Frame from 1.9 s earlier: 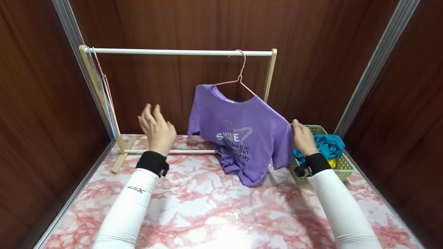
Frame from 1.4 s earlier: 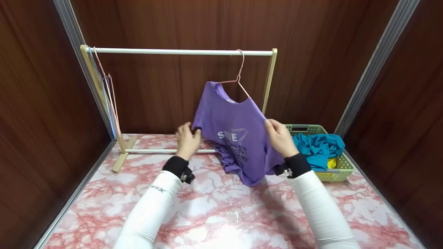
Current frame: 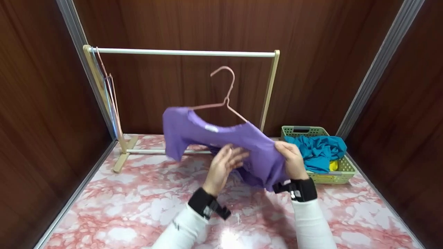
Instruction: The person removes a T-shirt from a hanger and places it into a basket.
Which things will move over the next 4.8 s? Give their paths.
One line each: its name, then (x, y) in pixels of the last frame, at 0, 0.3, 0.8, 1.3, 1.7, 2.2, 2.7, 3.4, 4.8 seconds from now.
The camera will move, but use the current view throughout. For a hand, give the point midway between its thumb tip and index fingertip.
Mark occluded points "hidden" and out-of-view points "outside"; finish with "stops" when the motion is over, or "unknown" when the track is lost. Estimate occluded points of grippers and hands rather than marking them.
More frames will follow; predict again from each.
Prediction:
purple T-shirt: (228, 142) (225, 159) (227, 169) (230, 172) (230, 174) (224, 176) (227, 175) (226, 176) (220, 182)
pink wire hanger: (226, 107) (224, 126) (223, 142) (224, 145) (227, 147) (236, 168) (242, 166) (258, 138) (270, 151)
left hand: (236, 145) (237, 163) (185, 148) (185, 165) (188, 164) (202, 170) (199, 164) (185, 163) (209, 162)
right hand: (275, 142) (283, 156) (282, 161) (284, 159) (276, 148) (243, 164) (249, 165) (279, 149) (284, 159)

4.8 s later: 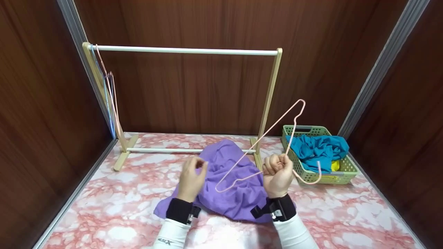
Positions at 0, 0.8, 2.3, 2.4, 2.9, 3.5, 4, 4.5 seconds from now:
purple T-shirt: (225, 185) (225, 185) (225, 185) (225, 185) (216, 180) (215, 187) (215, 193) (215, 193)
pink wire hanger: (271, 151) (260, 159) (140, 103) (138, 98) (128, 86) (123, 88) (120, 91) (112, 90)
left hand: (209, 161) (231, 178) (149, 115) (147, 110) (137, 94) (132, 95) (129, 98) (124, 102)
right hand: (286, 159) (256, 164) (232, 173) (232, 173) (229, 176) (229, 178) (231, 186) (234, 183)

